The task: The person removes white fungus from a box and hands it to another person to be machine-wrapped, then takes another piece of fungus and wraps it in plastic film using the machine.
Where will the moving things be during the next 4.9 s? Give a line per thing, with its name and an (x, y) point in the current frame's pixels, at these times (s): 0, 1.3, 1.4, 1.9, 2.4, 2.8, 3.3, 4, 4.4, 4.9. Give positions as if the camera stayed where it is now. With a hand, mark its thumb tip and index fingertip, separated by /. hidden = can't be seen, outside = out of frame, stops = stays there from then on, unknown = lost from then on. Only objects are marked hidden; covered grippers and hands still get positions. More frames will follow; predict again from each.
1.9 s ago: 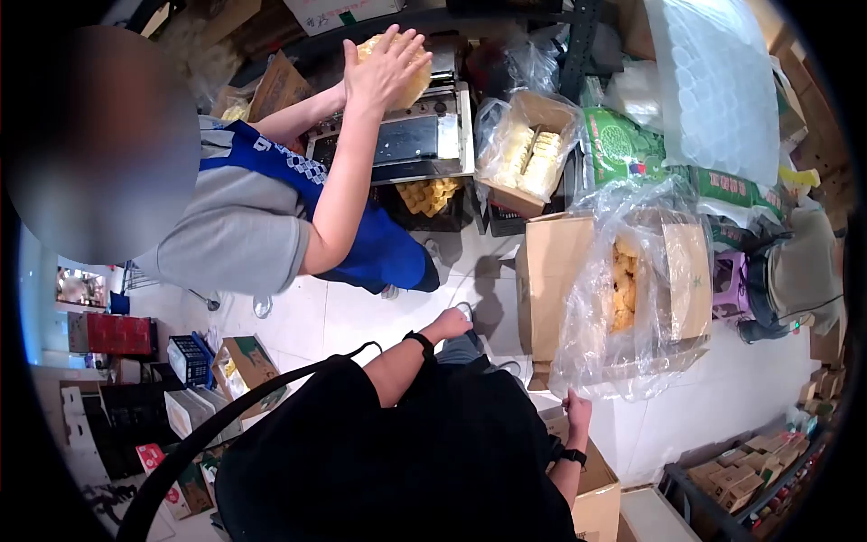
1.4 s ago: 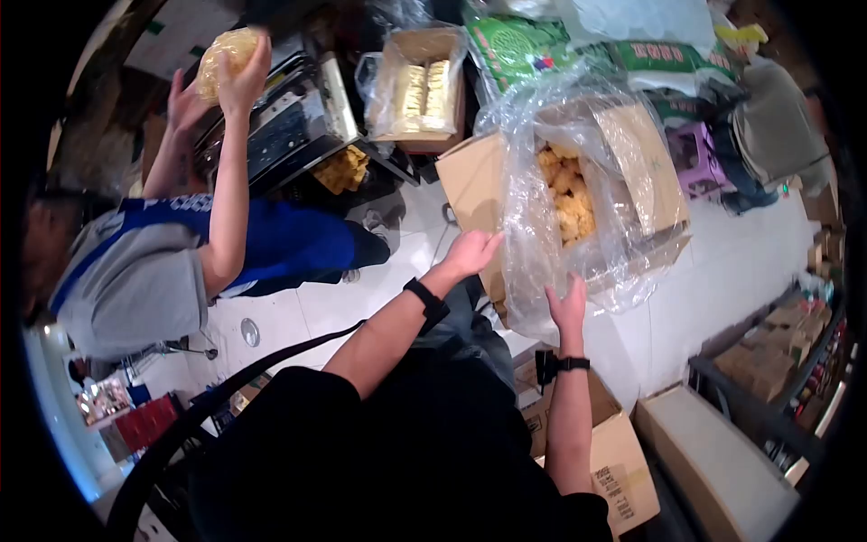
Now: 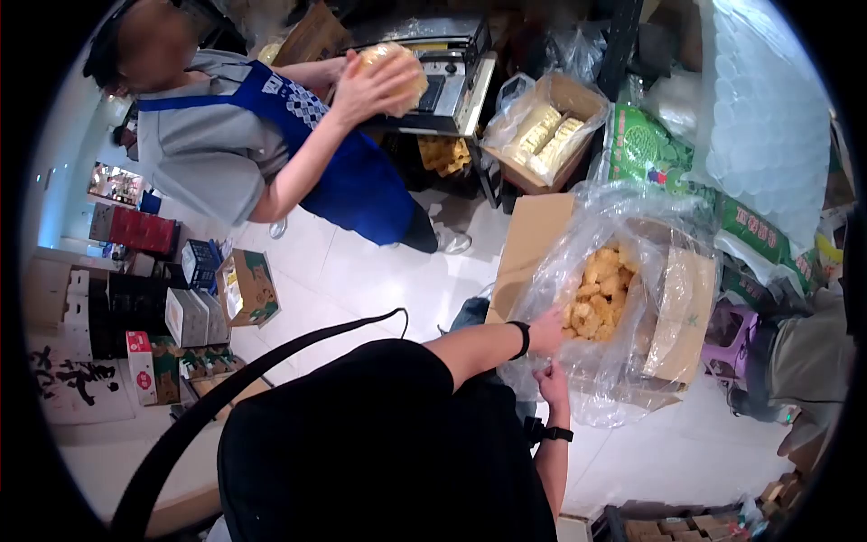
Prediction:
clear plastic liner bag: (603, 298) (583, 295) (580, 298) (537, 307) (511, 309) (525, 312) (560, 320) (566, 329) (560, 337) (557, 351)
left hand: (554, 345)/(549, 336) (517, 341)/(512, 328) (517, 338)/(514, 325) (519, 328)/(520, 319) (536, 332)/(534, 325) (554, 326)/(555, 318) (566, 326)/(567, 318) (563, 350)/(573, 347) (592, 368)/(593, 342) (588, 423)/(592, 394)
right hand: (533, 369)/(543, 366) (561, 392)/(565, 391) (565, 389)/(569, 387) (562, 321)/(569, 315) (565, 350)/(568, 351) (556, 345)/(559, 353) (669, 311)/(669, 307) (651, 357)/(652, 355) (642, 384)/(643, 385) (657, 316)/(668, 309)

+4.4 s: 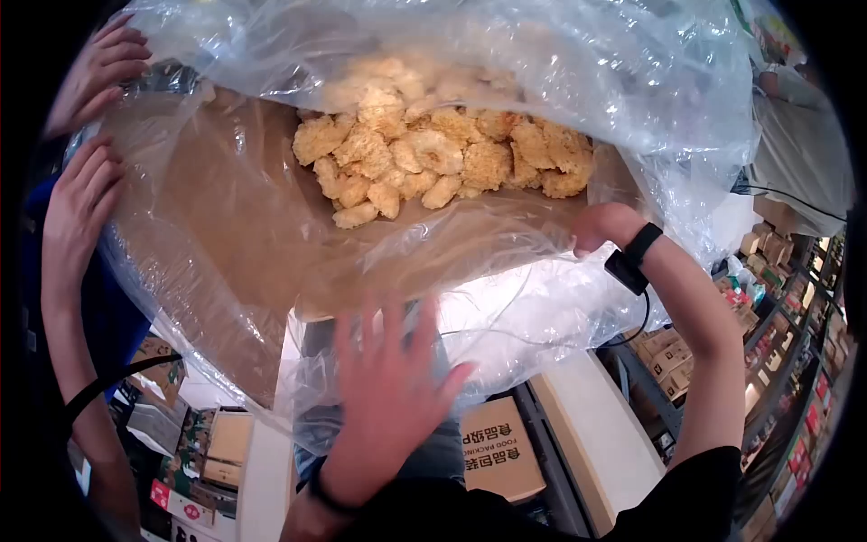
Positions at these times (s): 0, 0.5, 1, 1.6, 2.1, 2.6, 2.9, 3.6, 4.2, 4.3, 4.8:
clear plastic liner bag: (420, 190) (407, 207) (416, 196) (365, 189) (339, 192) stops
large round dried white fungus: (471, 37) (471, 37) (471, 37) (457, 30) (448, 65) (403, 161) (391, 189) (355, 257) (342, 350) (316, 388) outside
round dried white fungus: hidden hidden hidden (528, 43) hidden hidden hidden (495, 98) (656, 380) outside hidden
left hand: (456, 360)/(428, 297) (512, 378)/(496, 325) (521, 353)/(499, 297) (516, 342)/(495, 301) (456, 243)/(403, 207) (387, 173)/(377, 165) (375, 207)/(362, 197) (332, 274)/(316, 246) (270, 426)/(288, 327) (246, 474)/(272, 361) unknown
right hand: (579, 247)/(580, 239) (556, 113)/(570, 95) (518, 92)/(536, 69) (468, 70)/(451, 30) (459, 53)/(453, 35) (491, 74)/(501, 66) (508, 41)/(521, 26) (528, 70)/(503, 72) (645, 505)/(799, 391) unknown

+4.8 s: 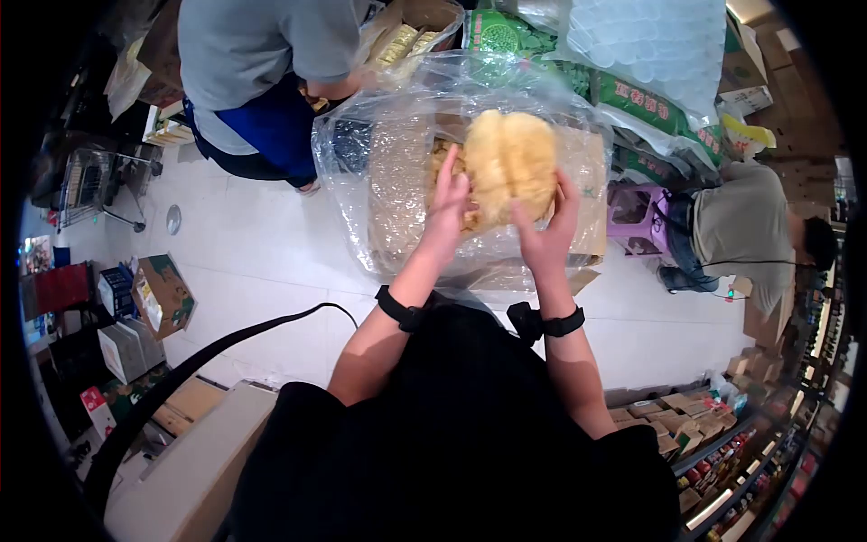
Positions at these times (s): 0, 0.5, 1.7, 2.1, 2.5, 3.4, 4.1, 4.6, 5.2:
clear plastic liner bag: (454, 169) (454, 169) (454, 169) (454, 169) (454, 169) (454, 169) (456, 138) (445, 142) (445, 142)
large round dried white fungus: (486, 165) (540, 189) (421, 284) (444, 298) (508, 252) (465, 190) (473, 203) (392, 138) (310, 51)
round dried white fungus: (530, 165) (574, 210) hidden hidden hidden hidden hidden hidden hidden
left hand: (448, 165)/(461, 151) (536, 193)/(517, 141) (404, 279)/(390, 231) (419, 296)/(408, 243) (409, 241)/(404, 233) (317, 183)/(309, 185) (357, 128)/(349, 134) (321, 99)/(310, 110) (193, 56)/(192, 65)
right hand: (511, 204)/(540, 168) (583, 216)/(562, 192) (457, 313)/(462, 258) (484, 324)/(479, 281) (549, 273)/(518, 236) (492, 208)/(481, 188) (489, 223)/(494, 215) (394, 134)/(420, 146) (305, 42)/(329, 49)

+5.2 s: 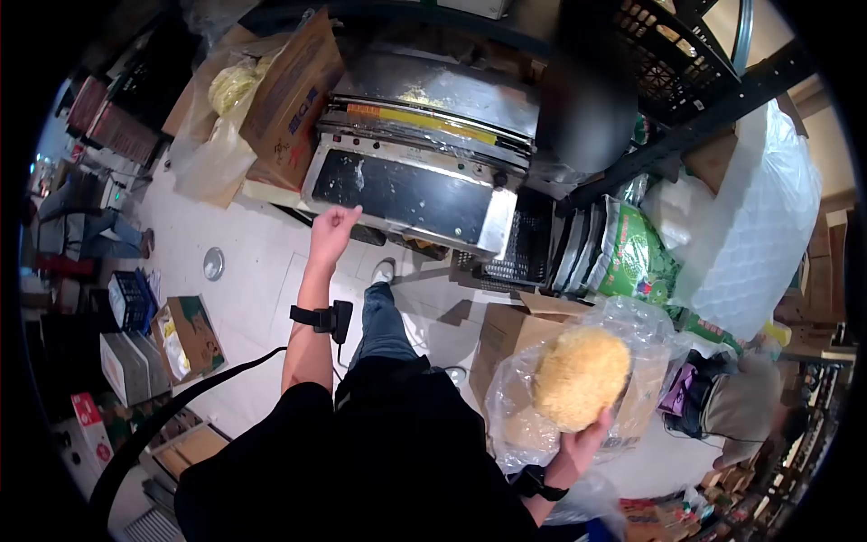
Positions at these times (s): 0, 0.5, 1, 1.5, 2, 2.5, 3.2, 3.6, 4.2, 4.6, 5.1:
large round dried white fungus: (583, 377) (483, 102) (434, 71) (433, 80) stops
clear plastic wrapping film: (420, 135) (420, 135) (420, 135) (420, 135) (424, 151) (420, 149) (414, 145) (395, 152) (392, 96) (384, 109) (415, 32)
left hand: (359, 206)/(353, 220) (349, 111)/(338, 136) (343, 117)/(340, 134) (353, 115)/(349, 136) (357, 119)/(353, 131) (347, 118)/(345, 126) (335, 110)/(331, 120) (302, 118)/(294, 132) (268, 37)/(263, 56) (248, 49)/(245, 69) outside
right hand: (606, 406)/(597, 381) (497, 80)/(495, 88) (445, 46)/(440, 55) (445, 50)/(440, 63) (492, 144)/(493, 175) (478, 144)/(468, 153) (477, 138)/(470, 154) (472, 158)/(467, 181) (533, 69)/(515, 91) (537, 92)/(519, 124) outside

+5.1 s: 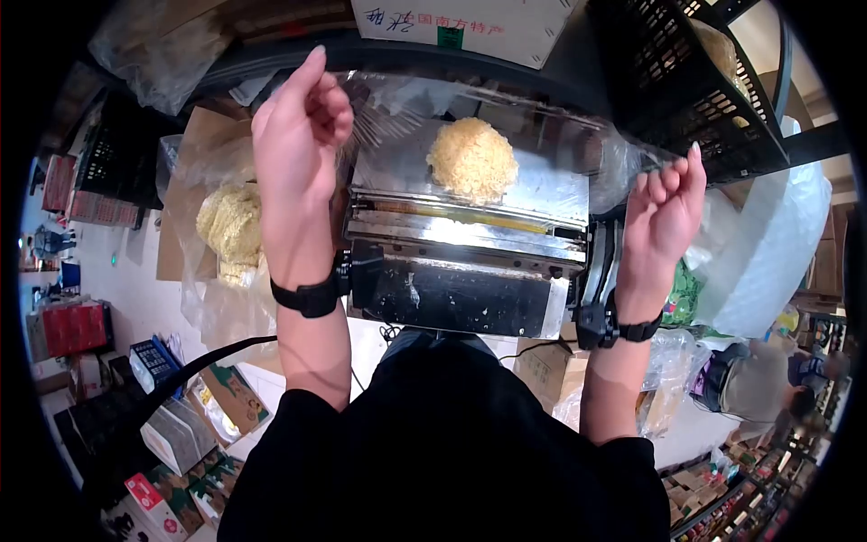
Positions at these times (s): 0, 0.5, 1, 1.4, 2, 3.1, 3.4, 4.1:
large round dried white fungus: (473, 160) (473, 160) (473, 160) (473, 160) (475, 152) (477, 156) (490, 171) (470, 293)
clear plastic wrapping film: (481, 156) (476, 118) (473, 150) (475, 162) (450, 168) (472, 180) (483, 197) (467, 292)
left hand: (309, 52)/(322, 81) (374, 15)/(382, 25) (413, 71)/(418, 74) (435, 100)/(436, 96) (395, 84)/(399, 90) (471, 144)/(449, 112) (491, 182)/(470, 119) (471, 363)/(443, 277)
right hand: (701, 150)/(684, 166) (587, 60)/(572, 70) (555, 112)/(544, 116) (543, 113)/(558, 111) (483, 127)/(490, 141) (480, 158)/(500, 133) (492, 197)/(523, 147) (474, 365)/(506, 291)

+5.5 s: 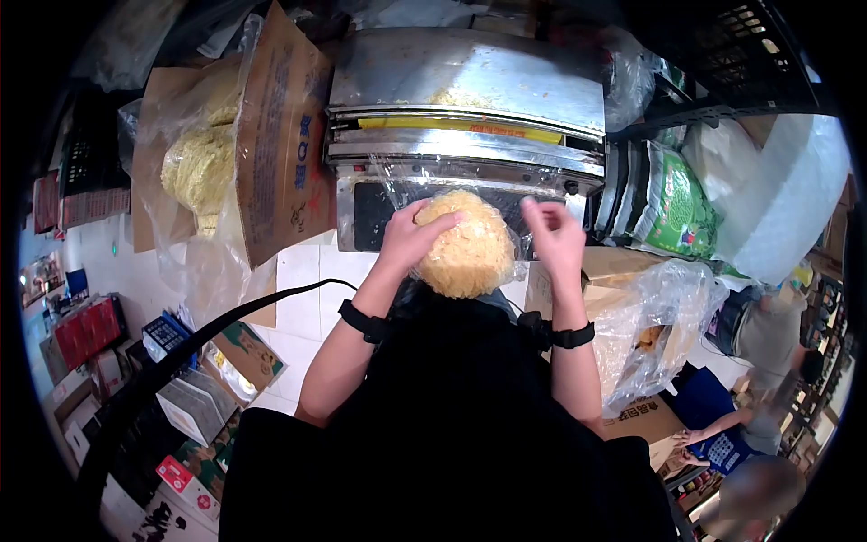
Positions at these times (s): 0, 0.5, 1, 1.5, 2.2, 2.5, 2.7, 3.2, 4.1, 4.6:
large round dried white fungus: (463, 244) (459, 241) (455, 234) (455, 233) (457, 241) (454, 245) (456, 244) (442, 239) stops
clear plastic wrapping film: (463, 203) (464, 194) (458, 190) (461, 189) (461, 191) (462, 194) (461, 191) (448, 188) stops
left hand: (455, 214)/(430, 202) (447, 216)/(417, 198) (438, 206)/(368, 195) (448, 202)/(393, 191) (435, 221)/(414, 203) (428, 223)/(408, 208) (427, 221)/(409, 206) (411, 216)/(400, 204) stops
right hand: (523, 202)/(539, 206) (544, 181)/(533, 189) (517, 192)/(518, 202) (484, 222)/(514, 206) (492, 232)/(497, 217) (518, 181)/(509, 191) (524, 178)/(512, 186) (511, 180)/(502, 186) (519, 170)/(510, 176) (512, 181)/(507, 187)

